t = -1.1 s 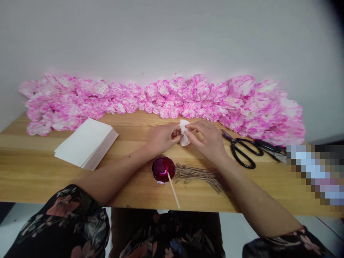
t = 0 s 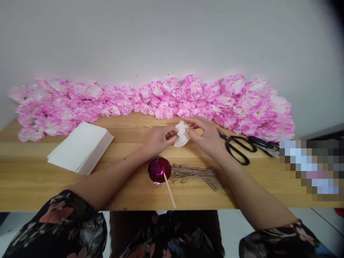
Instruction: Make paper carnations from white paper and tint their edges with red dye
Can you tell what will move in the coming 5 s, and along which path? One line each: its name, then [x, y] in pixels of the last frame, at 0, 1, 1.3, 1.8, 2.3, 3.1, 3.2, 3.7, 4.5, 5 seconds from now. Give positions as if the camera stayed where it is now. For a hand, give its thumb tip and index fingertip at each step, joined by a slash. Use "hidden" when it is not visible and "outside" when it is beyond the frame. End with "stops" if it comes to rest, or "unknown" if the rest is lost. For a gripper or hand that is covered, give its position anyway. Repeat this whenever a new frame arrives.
white paper carnation: [182, 133] [178, 128] [179, 129] [176, 124] [177, 125] [178, 126] [178, 126] [181, 130] [184, 132] [181, 126]
left hand: [176, 137]/[177, 136] [174, 132]/[172, 131] [175, 133]/[171, 132] [173, 129]/[169, 129] [174, 130]/[169, 129] [175, 130]/[171, 130] [175, 131]/[171, 130] [177, 135]/[174, 134] [179, 136]/[175, 135] [176, 129]/[172, 128]
right hand: [186, 129]/[181, 121] [185, 127]/[185, 134] [188, 128]/[186, 133] [182, 129]/[183, 137] [183, 133]/[184, 137] [182, 129]/[186, 134] [184, 127]/[187, 132] [180, 131]/[177, 129] [177, 138]/[178, 130] [189, 128]/[185, 124]

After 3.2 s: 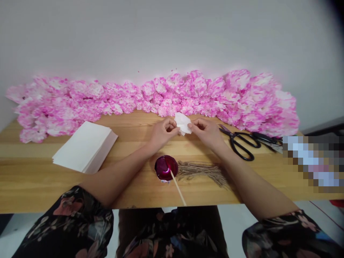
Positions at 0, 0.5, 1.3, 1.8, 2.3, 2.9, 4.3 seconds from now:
white paper carnation: [183, 123] [186, 128] [189, 130] [186, 123] [183, 130] [186, 126] [185, 126]
left hand: [180, 128]/[176, 128] [182, 133]/[179, 131] [184, 134]/[180, 133] [182, 127]/[177, 126] [184, 131]/[180, 127] [183, 132]/[180, 125] [180, 130]/[179, 126]
right hand: [189, 124]/[192, 130] [185, 128]/[182, 126] [183, 136]/[183, 128] [193, 125]/[189, 121] [187, 131]/[185, 125] [190, 129]/[191, 127] [190, 129]/[188, 129]

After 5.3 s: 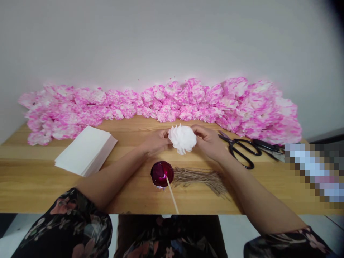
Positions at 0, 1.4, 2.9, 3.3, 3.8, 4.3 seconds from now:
left hand: [182, 143]/[181, 137] [182, 148]/[183, 138] [180, 140]/[180, 132] stops
right hand: [188, 137]/[185, 137] [192, 131]/[188, 133] [185, 137]/[183, 135] [195, 132]/[193, 136] [193, 131]/[191, 134] [198, 128]/[194, 129]

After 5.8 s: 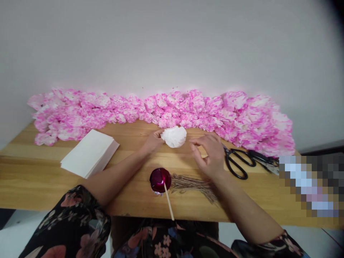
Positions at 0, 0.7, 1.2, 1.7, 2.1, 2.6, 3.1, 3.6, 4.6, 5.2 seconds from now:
white paper carnation: [174, 137] [175, 139] [176, 141] [178, 143] [175, 146] [178, 145] [175, 142] [174, 137] [175, 143] [176, 138]
left hand: [175, 139]/[174, 133] [176, 141]/[176, 134] [177, 143]/[177, 137] [177, 145]/[178, 139] [178, 147]/[179, 143] [178, 147]/[179, 141] [176, 145]/[177, 138] [177, 141]/[177, 134] [177, 145]/[178, 138] [177, 140]/[177, 133]
right hand: [192, 145]/[189, 144] [189, 145]/[184, 142] [188, 144]/[180, 141] [190, 141]/[183, 136] [181, 143]/[178, 143] [188, 138]/[186, 138] [180, 147]/[176, 144] [189, 143]/[185, 137] [186, 142]/[185, 139] [194, 138]/[191, 130]

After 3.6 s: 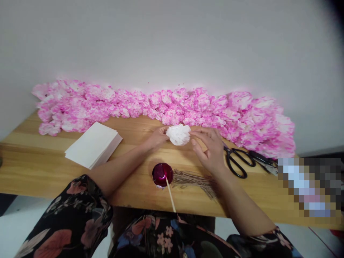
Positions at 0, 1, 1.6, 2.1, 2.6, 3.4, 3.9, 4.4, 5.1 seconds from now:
white paper carnation: [178, 134] [179, 140] [179, 135] [182, 137] [184, 137] [184, 139] stops
left hand: [181, 138]/[181, 131] [181, 142]/[182, 135] [181, 137]/[181, 130] [183, 140]/[183, 133] [185, 145]/[184, 133] [185, 147]/[182, 135] [185, 148]/[181, 139] [183, 145]/[180, 135] [184, 145]/[182, 137]
right hand: [193, 140]/[189, 134] [190, 139]/[189, 136] [198, 136]/[196, 127] [184, 143]/[183, 136] [186, 142]/[186, 138] [185, 144]/[184, 138] [185, 146]/[186, 144] [188, 143]/[186, 141] [186, 143]/[187, 145]

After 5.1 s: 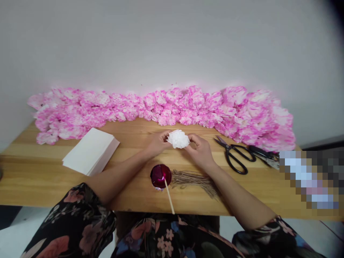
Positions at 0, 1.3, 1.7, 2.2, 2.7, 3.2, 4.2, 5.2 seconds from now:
white paper carnation: [178, 139] [171, 132] [172, 132] [172, 131] [173, 134] [172, 131] stops
piece of brown twine: hidden hidden hidden [197, 151] [193, 137] [194, 136] [188, 159] [190, 170]
left hand: [181, 145]/[179, 137] [171, 135]/[171, 128] [171, 136]/[171, 128] [171, 135]/[171, 128] [172, 137]/[173, 131] [172, 135]/[173, 129] [172, 136]/[172, 128] [172, 133]/[169, 130]
right hand: [183, 143]/[184, 144] [195, 156]/[194, 158] [200, 169]/[202, 174] [195, 152]/[200, 151] [192, 136]/[192, 136] [194, 134]/[193, 138] [189, 161]/[192, 163] [189, 162]/[185, 163]

